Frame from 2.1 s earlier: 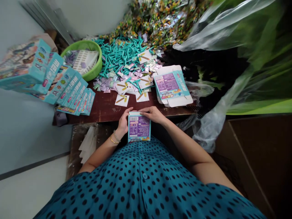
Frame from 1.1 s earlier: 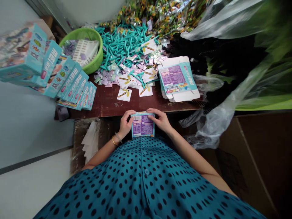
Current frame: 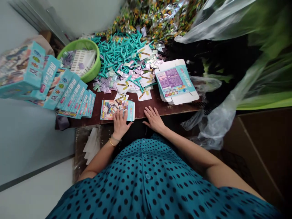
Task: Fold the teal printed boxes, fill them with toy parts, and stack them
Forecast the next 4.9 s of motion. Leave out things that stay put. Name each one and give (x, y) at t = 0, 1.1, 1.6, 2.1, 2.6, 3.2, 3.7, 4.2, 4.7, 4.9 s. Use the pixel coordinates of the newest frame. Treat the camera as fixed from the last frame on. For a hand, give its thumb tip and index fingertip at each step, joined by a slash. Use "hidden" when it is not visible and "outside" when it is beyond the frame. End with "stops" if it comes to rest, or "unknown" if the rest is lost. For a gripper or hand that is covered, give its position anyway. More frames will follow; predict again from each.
teal printed toy box: (118, 110) (113, 116) (105, 116) (113, 115) (111, 110) (108, 102) stops
black plastic toy plate: hidden hidden hidden hidden hidden (202, 60) (130, 109) (115, 105) (120, 97) (120, 99)
teal T-shaped plastic tool: hidden hidden hidden hidden hidden hidden hidden (136, 54) (123, 101) (121, 104)
white card with sword picture: (145, 95) (142, 111) (133, 88) (133, 88) (133, 88) (133, 88) hidden hidden hidden hidden
left hand: (132, 121)/(126, 110) (103, 122)/(99, 115) (92, 126)/(95, 120) (102, 126)/(104, 120) (117, 122)/(116, 118) (131, 109)/(132, 105) (127, 106)/(129, 102) (114, 109)/(116, 102) (122, 100)/(119, 97) (121, 100)/(118, 99)
right hand: (143, 117)/(143, 108) (148, 109)/(147, 109) (135, 98)/(135, 90) (150, 118)/(144, 116) (136, 100)/(130, 97) (202, 59)/(203, 56) (138, 92)/(127, 90) (135, 63)/(133, 58) (128, 97)/(128, 97) (127, 100)/(126, 99)

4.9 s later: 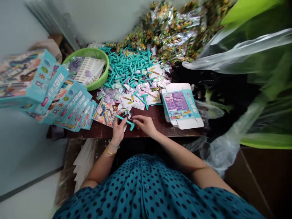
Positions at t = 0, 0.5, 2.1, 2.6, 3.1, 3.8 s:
black plastic toy plate: (125, 116) (132, 128) (146, 123) (143, 120) hidden hidden
teal T-shaped plastic tool: (126, 121) (132, 128) (143, 124) (144, 121) (139, 126) (150, 129)
clear bag of colorful toy parts: hidden hidden (167, 54) (167, 95) (147, 132) (157, 136)
white card with sword picture: (155, 71) (157, 64) (143, 110) stops
left hand: (127, 118)/(123, 115) (131, 122)/(129, 120) (143, 121)/(142, 117) (146, 121)/(139, 110) (146, 128)/(143, 121) (109, 124)/(109, 116)
right hand: (133, 118)/(132, 117) (160, 61)/(160, 65) (162, 49)/(162, 52) (175, 101)/(176, 96) (151, 137)/(151, 129) (159, 142)/(156, 135)

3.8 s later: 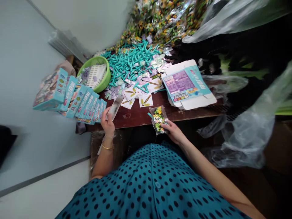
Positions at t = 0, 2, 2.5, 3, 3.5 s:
teal printed toy box: (115, 108) hidden (126, 113) (128, 114) (128, 114)
teal T-shaped plastic tool: (150, 115) (147, 118) (142, 123) (136, 125) (136, 129)
clear bag of colorful toy parts: (159, 120) (157, 121) (152, 124) (145, 125) (146, 125)
right hand: (159, 124)/(158, 120) (159, 126)/(157, 119) (155, 130)/(152, 123) (147, 130)/(144, 123) (147, 130)/(143, 125)

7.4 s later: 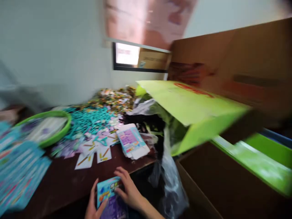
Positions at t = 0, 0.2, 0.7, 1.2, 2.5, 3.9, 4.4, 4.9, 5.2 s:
teal printed toy box: (111, 198) (100, 192) (84, 171) outside outside stops
teal printed toy box: (132, 141) (132, 141) (132, 141) (132, 141) hidden (131, 143) (107, 173) (103, 188) (104, 196)
right hand: (115, 191)/(114, 177) (115, 200)/(117, 181) (97, 199)/(96, 189) (110, 206)/(108, 196) unknown

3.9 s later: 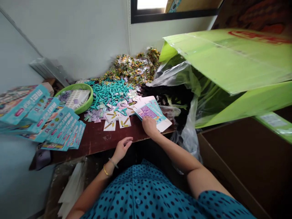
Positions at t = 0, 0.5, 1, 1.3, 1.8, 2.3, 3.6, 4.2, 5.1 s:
teal printed toy box: (151, 113) (131, 135) (129, 145) (130, 149) (136, 146) stops
left hand: (132, 141)/(133, 138) (124, 134)/(123, 133) (122, 141)/(111, 129) (113, 144)/(106, 134) (70, 157)/(64, 155) (87, 150)/(73, 150) stops
right hand: (146, 120)/(144, 120) (136, 133)/(139, 124) (134, 140)/(139, 127) (135, 138)/(134, 131) (138, 137)/(137, 132) stops

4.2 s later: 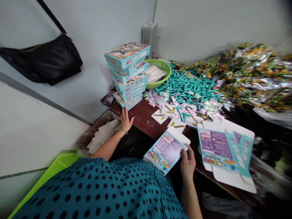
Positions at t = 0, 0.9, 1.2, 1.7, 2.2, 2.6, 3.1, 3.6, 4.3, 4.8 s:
teal printed toy box: (167, 150) (167, 150) (168, 151) (168, 150) (167, 151) (167, 151) (168, 146) (177, 152) (170, 138) (157, 133)
left hand: (133, 117)/(126, 109) (133, 116)/(127, 108) (128, 109)/(119, 101) (130, 110)/(123, 101) (131, 100)/(120, 92) (130, 92)/(120, 81) (168, 131)/(167, 117) (178, 125)/(173, 124) (177, 113)/(170, 113) (159, 113)/(156, 114)
right hand: (183, 149)/(186, 144) (183, 149)/(186, 144) (183, 149)/(186, 144) (183, 149)/(185, 144) (183, 149)/(186, 144) (184, 150)/(186, 144) (190, 144)/(188, 136) (217, 147)/(211, 145) outside outside

